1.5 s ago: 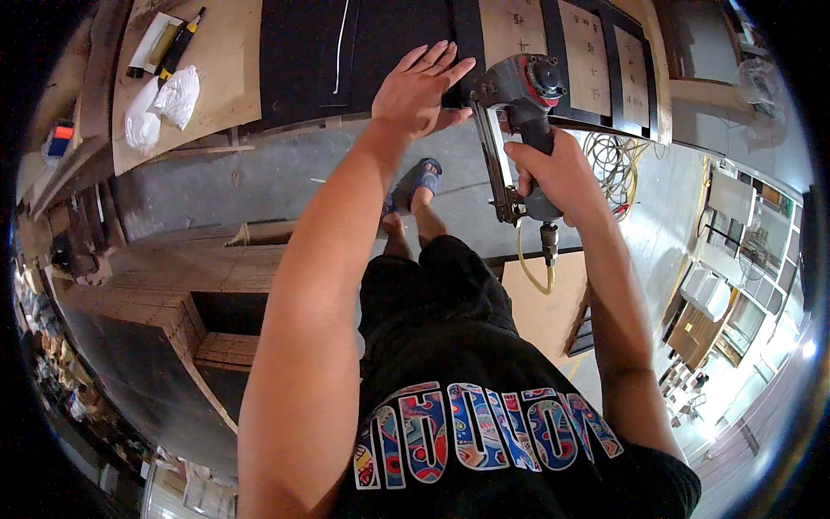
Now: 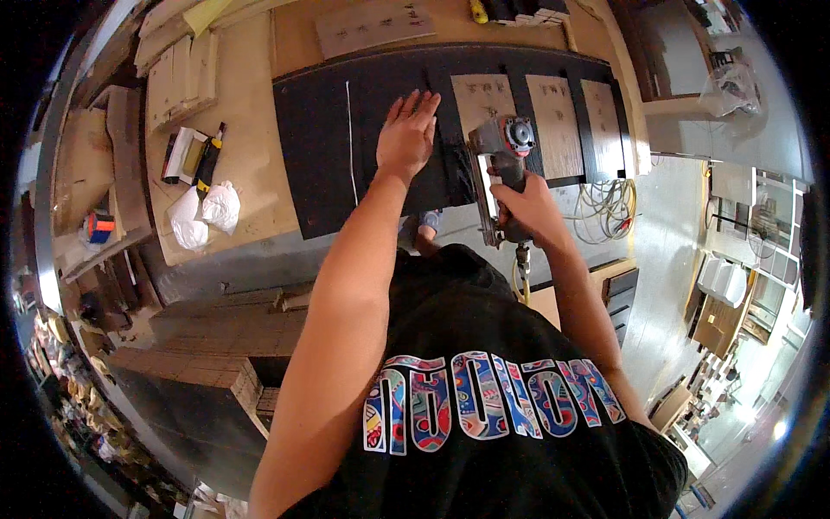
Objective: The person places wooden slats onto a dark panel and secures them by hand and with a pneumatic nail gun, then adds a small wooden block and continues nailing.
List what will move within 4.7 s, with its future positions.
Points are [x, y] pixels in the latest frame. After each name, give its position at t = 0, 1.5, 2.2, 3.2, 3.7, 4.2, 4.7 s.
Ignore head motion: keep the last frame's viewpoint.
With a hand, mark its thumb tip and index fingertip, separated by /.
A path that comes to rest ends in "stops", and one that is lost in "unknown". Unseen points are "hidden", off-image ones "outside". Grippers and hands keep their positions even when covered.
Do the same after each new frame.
pneumatic nail gun: [502, 169] [491, 180] [499, 155] [495, 126] [492, 126] [482, 127] [483, 127]
left hand: [431, 117]/[438, 96] [436, 120]/[442, 96] [438, 123]/[442, 98] [463, 142]/[442, 99] [461, 143]/[433, 93] [453, 141]/[420, 86] [455, 141]/[420, 85]
right hand: [498, 188]/[499, 189] [486, 200]/[490, 204] [493, 176]/[498, 187] [493, 145]/[489, 139] [492, 144]/[493, 149] [481, 146]/[484, 150] [483, 146]/[479, 143]

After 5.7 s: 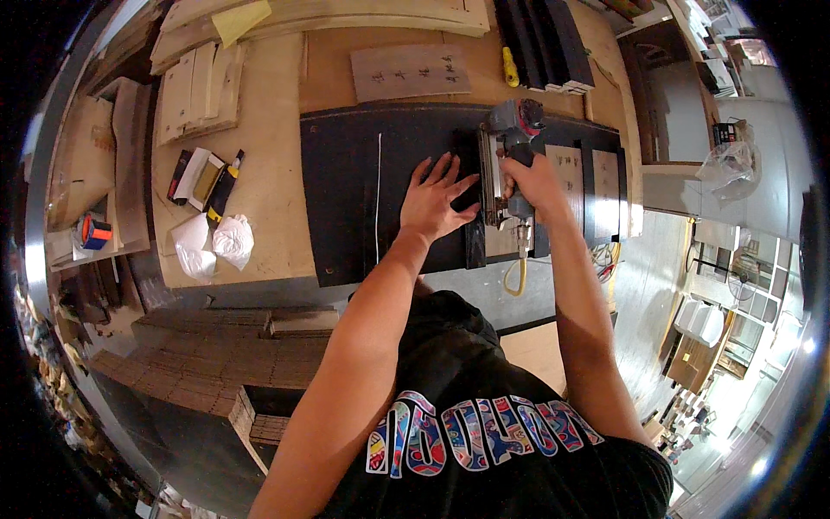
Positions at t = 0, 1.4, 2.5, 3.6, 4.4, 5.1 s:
pneumatic nail gun: [511, 151] [496, 151] [549, 249] [575, 277] [568, 264] [567, 246]
tan wooden spacer board with writing: [410, 71] [410, 71] [410, 71] [459, 131] [399, 193] [418, 186]
left hand: [476, 206]/[478, 175] [469, 199]/[468, 166] [461, 192]/[463, 165] [471, 150]/[442, 96] [423, 202]/[376, 170] [424, 209]/[404, 180]
right hand: [504, 164]/[502, 167] [494, 166]/[490, 165] [538, 262]/[542, 263] [561, 288]/[565, 284] [552, 273]/[553, 270] [557, 268]/[568, 228]

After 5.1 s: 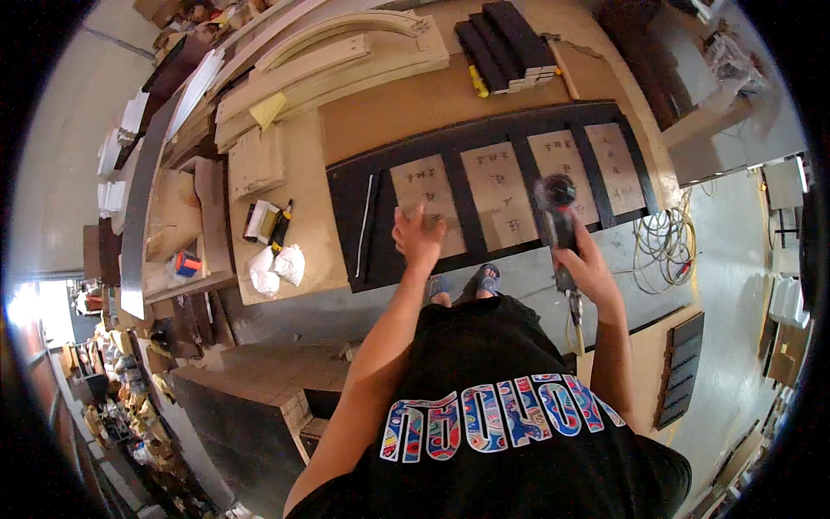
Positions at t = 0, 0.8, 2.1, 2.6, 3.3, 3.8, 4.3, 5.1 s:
pneumatic nail gun: [558, 223] [533, 169] stops
black wooden slat: [367, 224] [360, 221] [339, 236] [348, 239] [383, 227] [385, 226] stops
left hand: [445, 225]/[424, 204] [382, 203]/[369, 199] [329, 181]/[327, 184] [348, 176]/[347, 170] [385, 167]/[388, 156] [386, 164]/[391, 154] [388, 166]/[393, 158] [392, 174]/[398, 161]
right hand: [559, 249]/[567, 208] [462, 212]/[475, 189] [393, 288]/[409, 266] [403, 295]/[407, 266] [428, 287]/[434, 276] [430, 283]/[435, 273] [433, 283]/[438, 277] [432, 281]/[439, 279]

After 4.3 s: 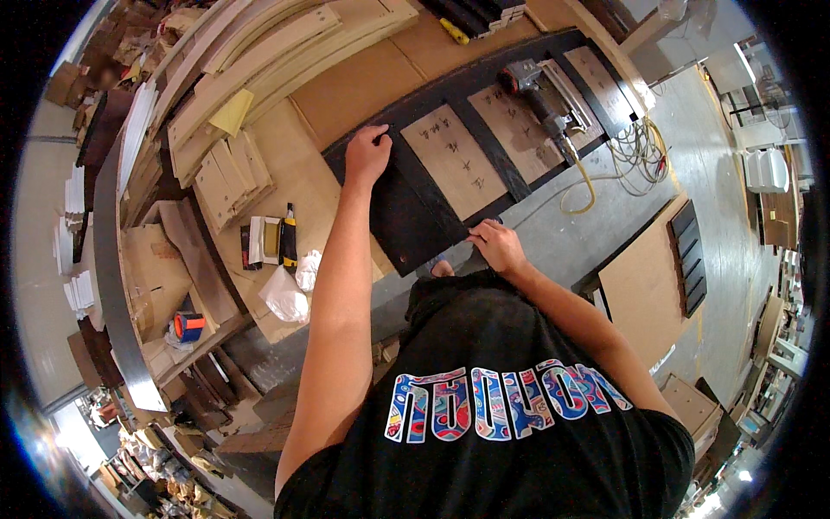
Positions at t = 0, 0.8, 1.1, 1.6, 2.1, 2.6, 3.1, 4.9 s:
pneumatic nail gun: [545, 99] [545, 99] [545, 99] [545, 99] [539, 86] [581, 100] [581, 230] [500, 242]
left hand: [386, 136]/[386, 127] [392, 143]/[392, 129] [399, 149]/[385, 120] [460, 250]/[434, 203] [455, 243]/[430, 207] [453, 235]/[431, 201] [458, 232]/[437, 199] [462, 228]/[443, 196]
right hand: [471, 239]/[474, 232] [471, 238]/[476, 234] [472, 237]/[479, 230] [536, 140]/[538, 122] [515, 93]/[542, 53] [566, 95]/[575, 80] [579, 230]/[591, 224] [500, 235]/[522, 242]

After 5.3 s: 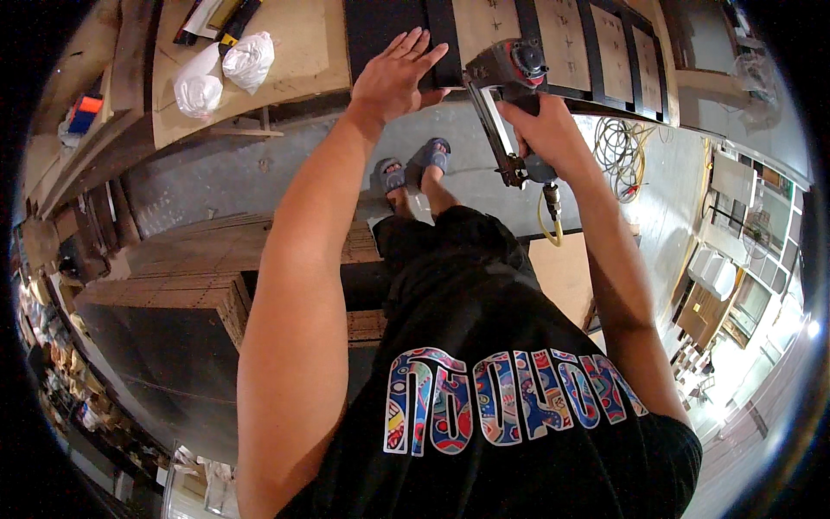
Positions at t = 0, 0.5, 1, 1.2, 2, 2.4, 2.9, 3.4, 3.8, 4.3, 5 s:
pneumatic nail gun: [510, 101] [505, 99] [494, 98] [493, 97] [551, 76] [517, 56] [498, 53] [499, 60] [497, 60] [481, 56] [491, 35]
black wooden slat: [442, 32] [439, 21] [441, 19] [439, 17] [430, 19] [430, 30] [435, 33] [436, 33] stops
left hand: [448, 90]/[450, 44] [446, 91]/[450, 45] [448, 91]/[452, 45] [446, 91]/[451, 45] [441, 89]/[435, 47] [419, 9]/outside [429, 6]/outside [431, 7]/outside unknown
right hand: [502, 106]/[514, 118] [497, 104]/[512, 120] [487, 106]/[502, 118] [486, 106]/[501, 116] [542, 84]/[549, 100] [510, 67]/[519, 87] [487, 62]/[499, 85] [490, 70]/[500, 91] [491, 69]/[498, 89] [478, 69]/[485, 81] [484, 44]/[493, 63]

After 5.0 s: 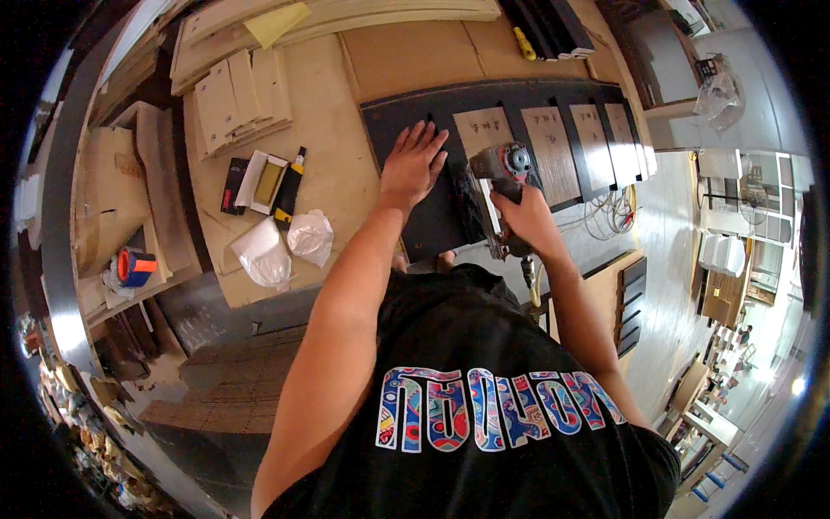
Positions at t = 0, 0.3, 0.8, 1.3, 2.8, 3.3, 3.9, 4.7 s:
pneumatic nail gun: [501, 189] [499, 176] [502, 176] [503, 177] [494, 180] [489, 181] [499, 173] [490, 130]
right hand: [495, 196]/[503, 205] [496, 182]/[505, 197] [498, 182]/[507, 198] [499, 184]/[507, 195] [491, 183]/[499, 194] [485, 186]/[494, 199] [492, 177]/[500, 186] [490, 147]/[485, 142]

